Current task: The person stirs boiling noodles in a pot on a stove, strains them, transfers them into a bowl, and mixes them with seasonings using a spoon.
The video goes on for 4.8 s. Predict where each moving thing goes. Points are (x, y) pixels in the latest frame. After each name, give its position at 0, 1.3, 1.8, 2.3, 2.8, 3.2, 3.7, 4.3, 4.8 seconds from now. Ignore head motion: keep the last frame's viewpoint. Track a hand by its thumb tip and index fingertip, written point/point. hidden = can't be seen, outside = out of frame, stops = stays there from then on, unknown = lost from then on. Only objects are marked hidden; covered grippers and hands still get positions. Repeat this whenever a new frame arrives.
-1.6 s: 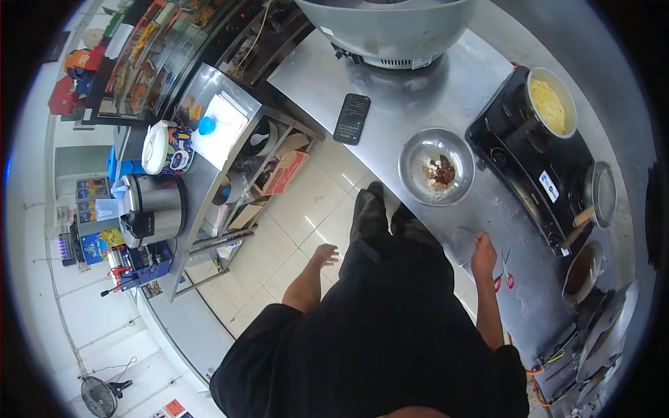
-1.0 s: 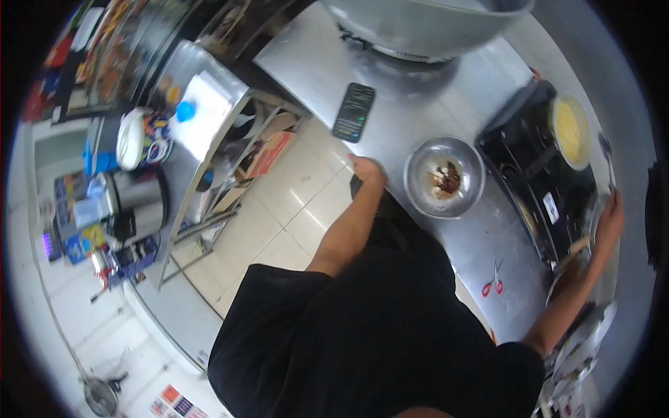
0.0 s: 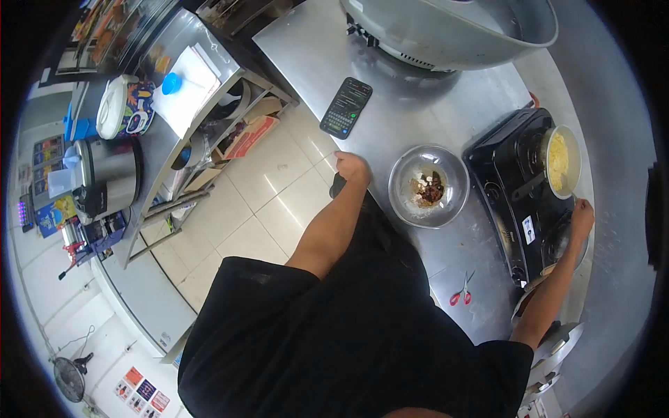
metal spoon: (570, 189) hidden (579, 168) (572, 178) (567, 182) (580, 180) (563, 195) (578, 165) (566, 194)
right hand: (581, 199)/(582, 200) (583, 204)/(576, 201) (596, 182)/(590, 184) (588, 191)/(583, 195) (581, 195)/(575, 197) (597, 196)/(590, 198) (577, 200)/(569, 203) (593, 181)/(589, 181) (581, 204)/(576, 205)

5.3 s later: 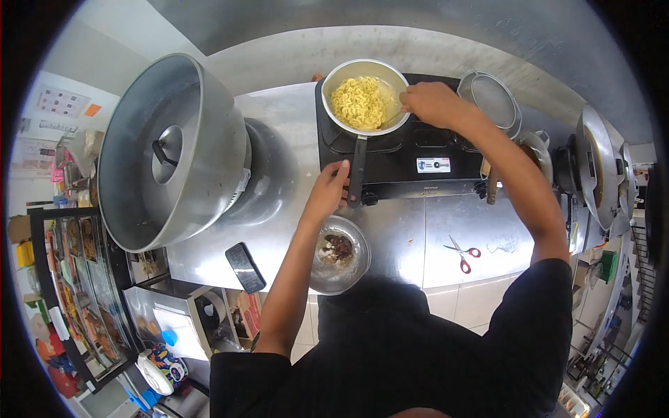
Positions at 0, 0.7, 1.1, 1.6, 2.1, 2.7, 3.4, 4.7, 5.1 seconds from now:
metal spoon: (393, 102) (381, 96) (402, 94) (368, 113) (382, 96) (360, 86) (391, 106) (373, 69) (391, 97)
left hand: (344, 163)/(351, 171) (356, 158)/(368, 174) stops
right hand: (408, 108)/(411, 105) (405, 107)/(406, 104) (423, 84)/(431, 90) (392, 102)/(390, 100) (399, 79)/(405, 76) (390, 78)/(383, 75) (402, 110)/(408, 113) (393, 60)/(396, 58) (406, 93)/(407, 92)

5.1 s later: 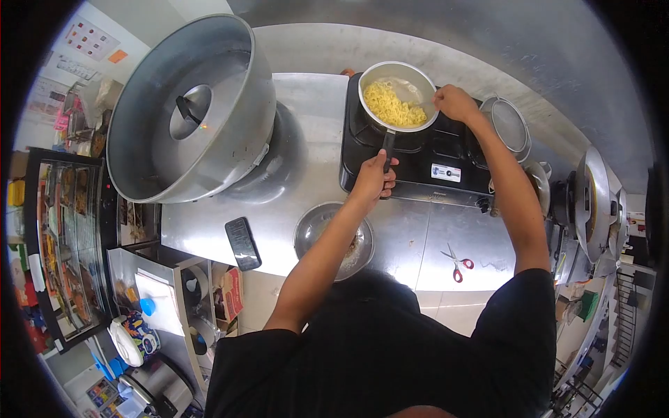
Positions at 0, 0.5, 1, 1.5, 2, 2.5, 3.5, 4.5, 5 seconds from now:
metal spoon: (421, 102) (423, 110) (436, 85) (425, 89) (426, 75) (429, 100) (432, 91) (397, 86) (402, 89)
right hand: (436, 102)/(436, 101) (438, 105)/(443, 116) (456, 87)/(456, 94) (442, 88)/(443, 87) (438, 80)/(442, 82) (446, 95)/(448, 93) (446, 82)/(451, 81) (421, 84)/(425, 86) (419, 95)/(420, 92)

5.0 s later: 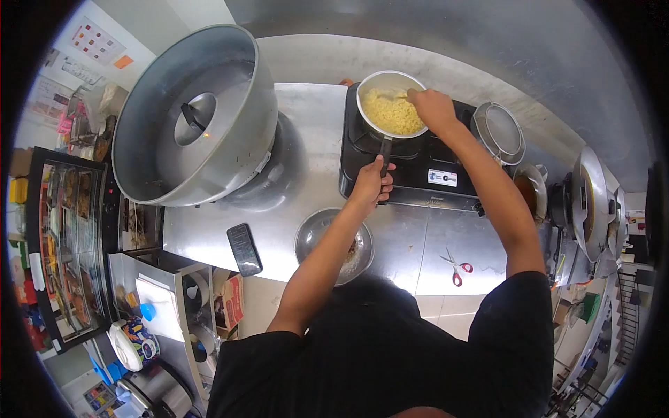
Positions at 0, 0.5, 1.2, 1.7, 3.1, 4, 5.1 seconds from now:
metal spoon: (398, 96) (390, 110) (416, 117) (385, 105) (398, 106) (412, 118) (409, 105)
yellow noodles: (393, 112) (399, 113) (389, 111) (384, 99) (390, 110) stops
right hand: (414, 102)/(415, 99) (413, 99)/(408, 99) (428, 118)/(434, 116) (400, 112)/(402, 112) (418, 108)/(422, 108) (432, 112)/(433, 112) (434, 113)/(436, 114)

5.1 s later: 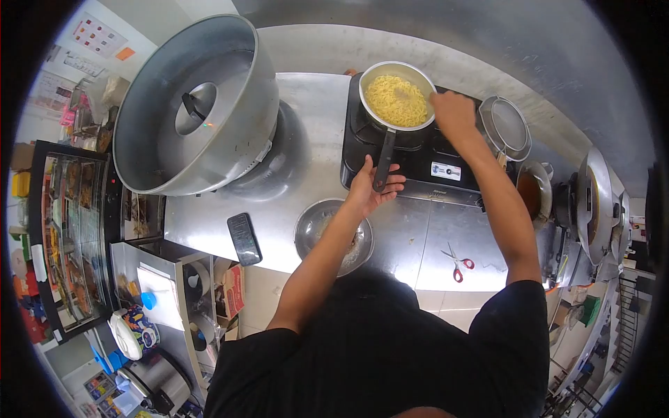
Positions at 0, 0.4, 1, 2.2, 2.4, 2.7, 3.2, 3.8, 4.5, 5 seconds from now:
metal spoon: (412, 96) (405, 101) (412, 118) (518, 181) (509, 147) (505, 154) (547, 167) (546, 185) stops
saucepan with black handle: (397, 96) (397, 96) (397, 96) (407, 96) (425, 85) (446, 85) (509, 84) (535, 113) (548, 115) (551, 90)
mesh strainer with wooden handle: (509, 124) (509, 124) (509, 124) (511, 132) (510, 131) (511, 129) (517, 132) (518, 137) (523, 135) (526, 131)
yellow noodles: (396, 101) (395, 101) (396, 101) (407, 103) (427, 96) (449, 95) (512, 88) (529, 134) stops
left hand: (369, 156)/(397, 167) (380, 186)/(389, 192) (380, 189)/(387, 198) (394, 146)/(394, 164) (407, 141)/(407, 160) (428, 135)/(426, 155) (485, 120)/(471, 127) (495, 132)/(483, 124) (506, 126)/(495, 118) (512, 112)/(498, 104)
right hand: (438, 104)/(440, 106) (432, 102)/(433, 102) (438, 114)/(439, 114) (498, 183)/(512, 192) (486, 176)/(502, 182) (497, 160)/(495, 166) (523, 181)/(521, 192) (522, 183)/(521, 193) stops

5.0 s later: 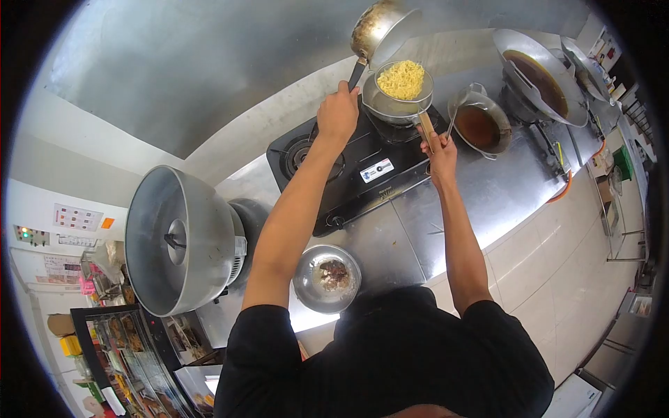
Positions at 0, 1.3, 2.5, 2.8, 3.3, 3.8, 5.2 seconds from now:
metal spoon: (455, 113) (458, 108) (437, 89) (385, 105) (316, 158) (317, 161) (289, 150)
saucepan with black handle: (385, 33) (322, 57) (365, 81) (325, 111) (279, 162) (290, 157) (280, 158)
mesh strainer with wooden handle: (403, 84) (402, 81) (371, 67) (321, 104) (272, 161) (285, 152) (286, 149)
yellow noodles: (400, 80) (399, 79) (364, 65) (314, 105) (267, 162) (282, 152) (276, 154)
left hand: (357, 90)/(345, 94) (326, 105)/(328, 115) (364, 123)/(375, 135) (329, 158)/(343, 169) (294, 199)/(307, 208) (299, 195)/(317, 202) (316, 193)/(329, 182)
right hand: (433, 131)/(440, 141) (434, 133)/(444, 143) (415, 121)/(426, 130) (372, 143)/(384, 150) (316, 194)/(327, 198) (317, 197)/(331, 200) (310, 146)/(301, 144)

